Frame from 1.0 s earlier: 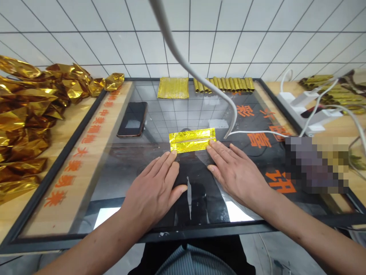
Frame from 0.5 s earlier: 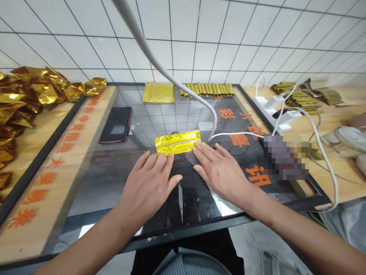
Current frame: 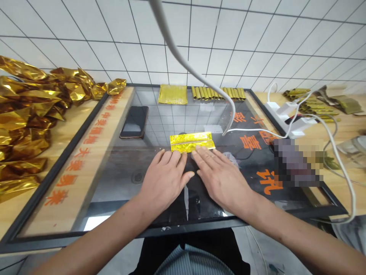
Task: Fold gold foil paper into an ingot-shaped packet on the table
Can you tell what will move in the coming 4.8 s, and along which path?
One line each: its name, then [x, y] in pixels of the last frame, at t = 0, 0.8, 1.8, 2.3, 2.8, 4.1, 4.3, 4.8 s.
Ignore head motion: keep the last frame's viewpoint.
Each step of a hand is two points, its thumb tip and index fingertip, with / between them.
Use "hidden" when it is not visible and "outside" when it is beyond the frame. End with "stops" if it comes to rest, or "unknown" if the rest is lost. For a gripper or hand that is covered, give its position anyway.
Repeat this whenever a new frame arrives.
left hand: [191, 172]/[185, 158] [188, 170]/[185, 155] [189, 170]/[184, 155] [189, 172]/[186, 154] [187, 170]/[182, 155] [192, 171]/[183, 152] [183, 172]/[177, 153] [174, 154]/[174, 154]
right hand: [202, 169]/[194, 153] [207, 163]/[204, 149] [204, 164]/[199, 151] [194, 166]/[191, 150] [208, 161]/[205, 146] [202, 161]/[197, 149] [208, 160]/[204, 147] [207, 134]/[202, 129]

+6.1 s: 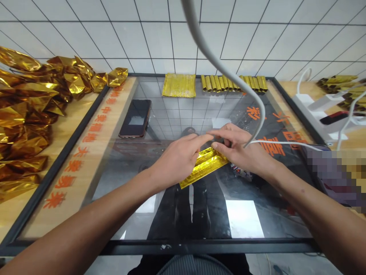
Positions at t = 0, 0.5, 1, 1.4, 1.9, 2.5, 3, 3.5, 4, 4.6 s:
folded gold foil sheet: [203, 165] [208, 163] [211, 169] [210, 161] [208, 156] [202, 157] [201, 157] [200, 157] [200, 157] [204, 156]
left hand: [194, 152]/[213, 141] [203, 163]/[198, 163] [206, 170]/[198, 169] [205, 169]/[198, 165] [202, 166]/[195, 162] [185, 161]/[181, 162] [181, 162]/[180, 161] [179, 160]/[176, 163] [176, 157]/[175, 162] [185, 160]/[182, 163]
right hand: [215, 143]/[208, 136] [215, 148]/[213, 148] [217, 156]/[218, 155] [219, 148]/[221, 151] [217, 153]/[218, 152] [218, 159]/[220, 158] [219, 162]/[221, 158] [219, 160]/[222, 159] [218, 158]/[223, 160] [218, 162]/[220, 158]

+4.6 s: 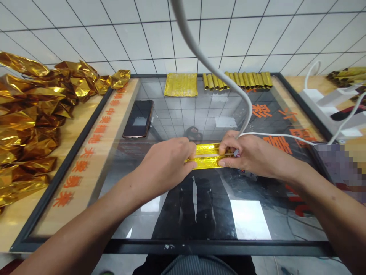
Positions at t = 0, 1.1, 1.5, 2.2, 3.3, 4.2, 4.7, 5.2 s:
folded gold foil sheet: [206, 156] [207, 157] [203, 156] [215, 138] [212, 171] [210, 160] [204, 140] [205, 150]
left hand: [188, 159]/[184, 163] [189, 161]/[185, 164] [191, 147]/[192, 148] [211, 145]/[200, 147] [210, 150]/[202, 154] [202, 139]/[194, 147] [190, 130]/[179, 136] [188, 141]/[186, 145]
right hand: [221, 161]/[223, 158] [222, 164]/[225, 159] [220, 158]/[224, 160] [216, 138]/[216, 138] [208, 155]/[219, 161] [210, 152]/[215, 157] [223, 132]/[225, 142] [221, 139]/[222, 145]

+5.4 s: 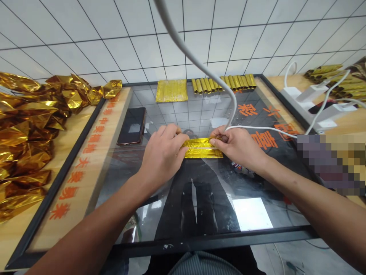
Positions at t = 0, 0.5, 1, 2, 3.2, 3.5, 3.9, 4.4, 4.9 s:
folded gold foil sheet: [199, 148] [200, 145] [202, 145] [192, 145] stops
left hand: [182, 145]/[186, 142] [194, 151]/[194, 152] [197, 153]/[197, 146] [171, 158]/[174, 163] [173, 154]/[168, 162] [174, 154]/[168, 162] [172, 154]/[171, 150] [183, 159]/[196, 156] [182, 161]/[193, 158]
right hand: [213, 140]/[212, 143] [215, 140]/[211, 141] [209, 158]/[206, 153] [215, 151]/[212, 154] [210, 144]/[221, 152] [209, 144]/[221, 151] [209, 144]/[221, 150] stops

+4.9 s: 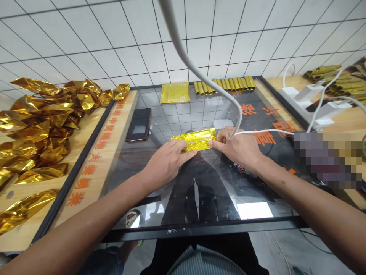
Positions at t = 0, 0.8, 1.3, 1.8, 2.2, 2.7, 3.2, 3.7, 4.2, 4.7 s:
left hand: [184, 156]/[195, 155] [179, 168]/[190, 164] [188, 168]/[198, 164] [193, 167]/[202, 163] [195, 167]/[204, 161] [195, 167]/[205, 159] unknown
right hand: [211, 141]/[221, 144] [211, 141]/[221, 146] [211, 141]/[220, 146] [211, 141]/[221, 145] [221, 139]/[218, 140] [222, 157]/[208, 147] [234, 155]/[221, 147] [232, 157]/[218, 145] [235, 156]/[223, 147] [233, 147]/[220, 138]

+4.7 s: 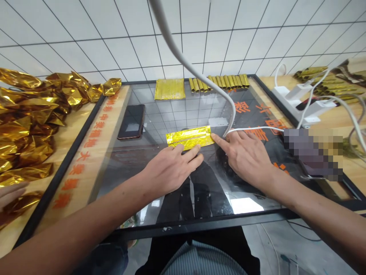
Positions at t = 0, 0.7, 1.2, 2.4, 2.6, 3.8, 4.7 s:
left hand: [190, 164]/[199, 158] [191, 165]/[200, 157] [187, 168]/[192, 159] [174, 173]/[176, 159] [187, 170]/[187, 150] [193, 165]/[188, 147] [189, 163]/[188, 144]
right hand: [228, 145]/[215, 136] [213, 156]/[202, 145] [208, 159]/[203, 145] [208, 159]/[203, 146] [209, 159]/[203, 146] [203, 158]/[200, 141] [193, 162]/[194, 141]

